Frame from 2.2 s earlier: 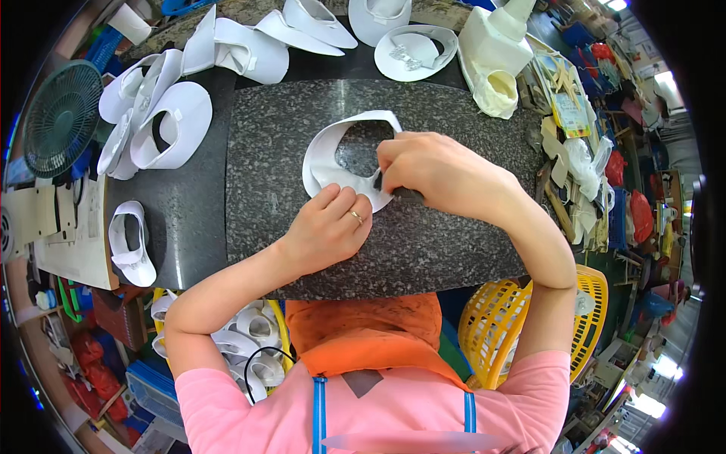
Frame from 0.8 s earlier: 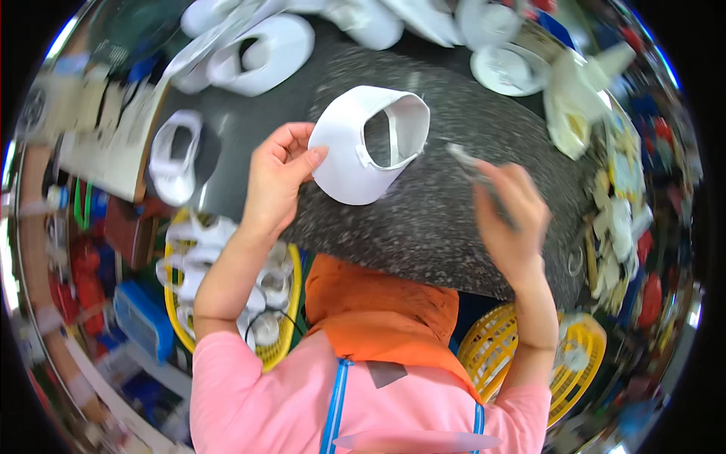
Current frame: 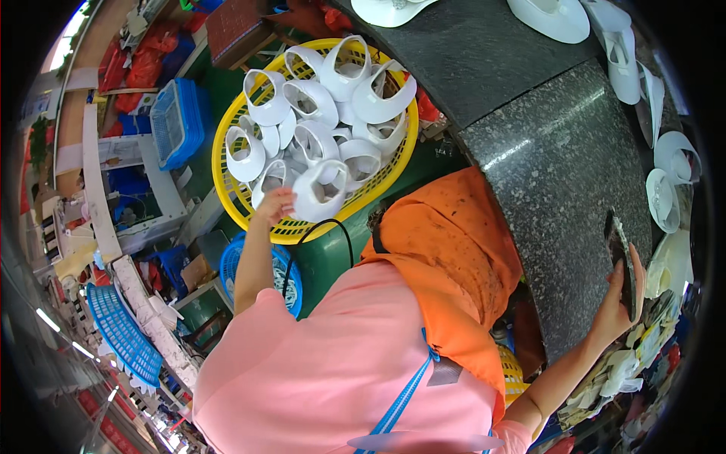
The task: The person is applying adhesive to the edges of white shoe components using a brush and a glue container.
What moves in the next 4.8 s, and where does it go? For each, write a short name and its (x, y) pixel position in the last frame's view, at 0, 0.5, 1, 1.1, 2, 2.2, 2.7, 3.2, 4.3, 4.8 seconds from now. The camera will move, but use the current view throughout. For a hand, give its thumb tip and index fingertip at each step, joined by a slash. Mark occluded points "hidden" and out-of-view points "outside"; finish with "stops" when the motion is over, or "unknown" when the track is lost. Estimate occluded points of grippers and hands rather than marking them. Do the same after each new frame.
dark flat glue brush: (621, 261) (612, 275) (662, 297) (663, 286) (624, 200) (632, 204) (638, 232) (621, 223) (615, 239) (613, 228)
white shoe upper: (391, 8) (391, 8) (629, 101) (657, 169) (614, 178) (613, 175) (615, 186) (620, 175) (617, 187) (625, 173)
left hand: (295, 197)/(295, 192) (402, 45)/outside (592, 63)/(624, 74) (640, 141)/(659, 150) (584, 191)/(596, 185) (585, 191)/(595, 183) (588, 192)/(597, 187) (591, 187)/(597, 183) (612, 158)/(615, 155) (660, 159)/(654, 156)
right hand: (623, 264)/(633, 246) (611, 279)/(623, 263) (663, 298)/(665, 296) (664, 286)/(667, 285) (626, 218)/(628, 196) (634, 223)/(637, 201) (638, 243)/(641, 224) (622, 241)/(625, 223) (607, 250)/(620, 235) (611, 238)/(619, 223)

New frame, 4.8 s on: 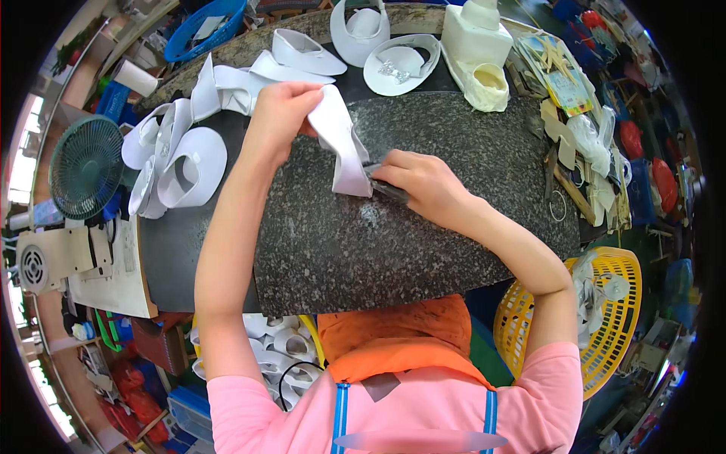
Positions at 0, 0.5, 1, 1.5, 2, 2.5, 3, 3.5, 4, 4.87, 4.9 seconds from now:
dark flat glue brush: (386, 185) (367, 132) (469, 134) (468, 159) (380, 144) (283, 185) (312, 211) (368, 179) (373, 208) (448, 161) (440, 166)
white shoe upper: (343, 142) (342, 142) (309, 158) (337, 192) (326, 198) (265, 208) (241, 229) (214, 401) (257, 393) hidden hidden
white shoe upper with silver decoration: (171, 133) (171, 133) (171, 133) (171, 133) (171, 133) (171, 133) hidden hidden hidden (228, 184) (237, 182)
white shoe upper: (192, 167) (192, 167) (192, 167) (192, 167) (192, 167) (192, 167) (192, 167) (192, 167) (192, 167) (208, 102) (209, 103)
left hand: (323, 94)/(328, 93) (334, 96)/(335, 98) (262, 134)/(271, 115) (356, 250)/(361, 231) (348, 249)/(353, 234) (251, 243)/(246, 223) (221, 265)/(215, 246) (204, 419)/(195, 411) (277, 402)/(265, 411) (203, 174)/(189, 150) (195, 180)/(197, 154)
right hand: (397, 188)/(381, 177) (375, 149)/(369, 137) (465, 139)/(461, 109) (469, 158)/(460, 129) (376, 143)/(372, 120) (280, 193)/(273, 179) (315, 212)/(295, 201) (371, 186)/(359, 158) (377, 208)/(361, 189) (442, 167)/(434, 154) (440, 167)/(432, 155)

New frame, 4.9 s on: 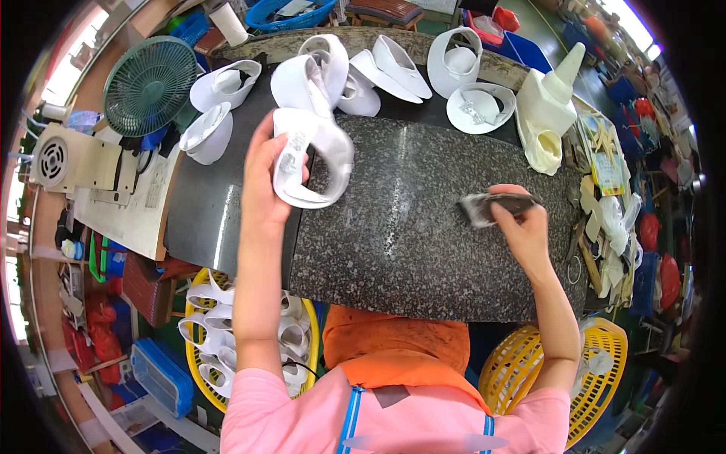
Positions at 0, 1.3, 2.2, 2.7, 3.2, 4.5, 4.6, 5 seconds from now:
dark flat glue brush: (496, 205) (386, 134) (541, 172) (558, 140) (490, 173) (470, 189) (455, 195) (443, 162)
white shoe upper with silver decoration: (311, 158) (248, 225) (206, 213) stops
white shoe upper: hidden (400, 140) (394, 163) (469, 118) (430, 180) (426, 180) (426, 181) (425, 174)
white shoe upper: (310, 75) (325, 83) stops
left hand: (279, 139)/(283, 116) (209, 224)/(208, 206) (356, 162)/(354, 149) (437, 146)/(455, 137) (402, 211)/(412, 200) (401, 217)/(409, 206) (400, 218)/(409, 205) (396, 207)/(407, 198)
right hand: (496, 206)/(492, 195) (403, 154)/(395, 146) (547, 136)/(529, 141) (554, 140)/(554, 136) (491, 180)/(487, 167) (481, 190)/(465, 177) (468, 198)/(453, 188) (455, 170)/(450, 155)

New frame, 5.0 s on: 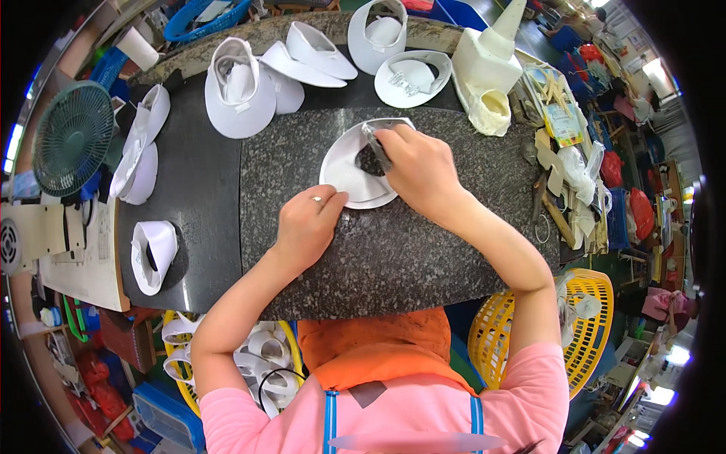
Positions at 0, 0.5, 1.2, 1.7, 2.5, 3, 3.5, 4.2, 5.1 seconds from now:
dark flat glue brush: (377, 148) (379, 201) (369, 160) (436, 143) (327, 203) (403, 205) (386, 229) (410, 227) (525, 120)
white shoe upper with silver decoration: (153, 255) (153, 255) (153, 255) (153, 255) (153, 255) (153, 255) (153, 255) (153, 255) (388, 149)
white shoe upper: (358, 165) (345, 173) (342, 142) (347, 125) (307, 162) (177, 363) (258, 340) (250, 349) hidden
left hand: (334, 208)/(344, 196) (294, 186)/(297, 172) (352, 92)/(354, 89) (316, 84)/(325, 71) (267, 181)/(268, 170) (160, 382)/(154, 359) (247, 351)/(249, 342) (149, 289)/(143, 258) (367, 185)/(381, 169)
right hand: (391, 154)/(383, 138) (388, 208)/(379, 195) (374, 170)/(371, 162) (434, 138)/(431, 109) (344, 212)/(328, 200) (408, 200)/(392, 173) (392, 224)/(367, 212) (420, 223)/(399, 209) (522, 116)/(526, 102)

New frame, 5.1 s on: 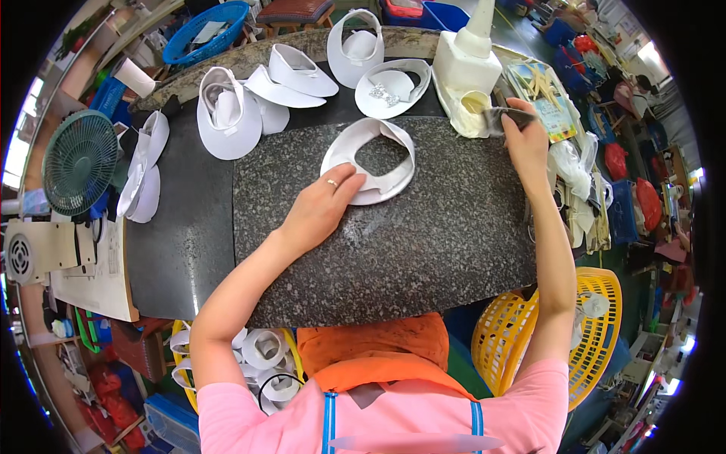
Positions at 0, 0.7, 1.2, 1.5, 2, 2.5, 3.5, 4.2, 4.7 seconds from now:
dark flat glue brush: (507, 118) (366, 189) (389, 167) (392, 188) (456, 112) (367, 183) (388, 153) (367, 150) (364, 189)
white shoe upper with silver decoration: (369, 161) (359, 171) (364, 172) (359, 172) (368, 163) (333, 175) (346, 149) (332, 170) (330, 165)
left hand: (349, 197)/(360, 181) (331, 212)/(334, 202) (330, 213)/(335, 203) (332, 209)/(336, 201) (330, 186)/(332, 184) (296, 186)/(297, 173) (358, 99)/(356, 96) (307, 192)/(306, 167) (302, 188)/(297, 166)
right hand: (503, 114)/(506, 99) (387, 195)/(363, 184) (404, 177)/(381, 169) (414, 188)/(387, 180) (443, 117)/(441, 105) (385, 194)/(369, 177) (401, 155)/(398, 145) (367, 150)/(360, 142) (368, 193)/(360, 174)

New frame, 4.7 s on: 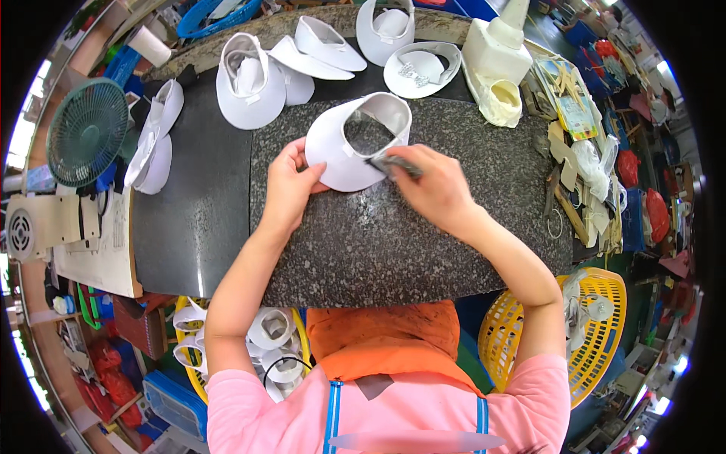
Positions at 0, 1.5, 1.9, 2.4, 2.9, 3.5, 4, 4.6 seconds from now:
dark flat glue brush: (394, 166) (440, 180) (447, 189) (532, 103) (526, 99) (385, 146) (398, 170) (378, 161)
white shoe upper with silver decoration: (355, 141) (190, 354) hidden hidden hidden hidden hidden hidden
white shoe upper: (142, 158) (142, 158) (142, 158) (136, 154) (230, 87) (378, 147) (375, 148) (371, 151)
left hand: (327, 161)/(321, 138) (199, 331)/(193, 332) (168, 140)/(133, 139) (117, 157)/(114, 127) (194, 135)/(204, 123) (361, 193)/(371, 177) (355, 200)/(354, 195) (357, 201)/(360, 193)
right hand: (397, 171)/(391, 150) (447, 178)/(431, 155) (450, 188)/(438, 168) (534, 101)/(536, 94) (526, 104)/(527, 94) (391, 147)/(381, 132) (425, 182)/(397, 170) (393, 165)/(381, 155)

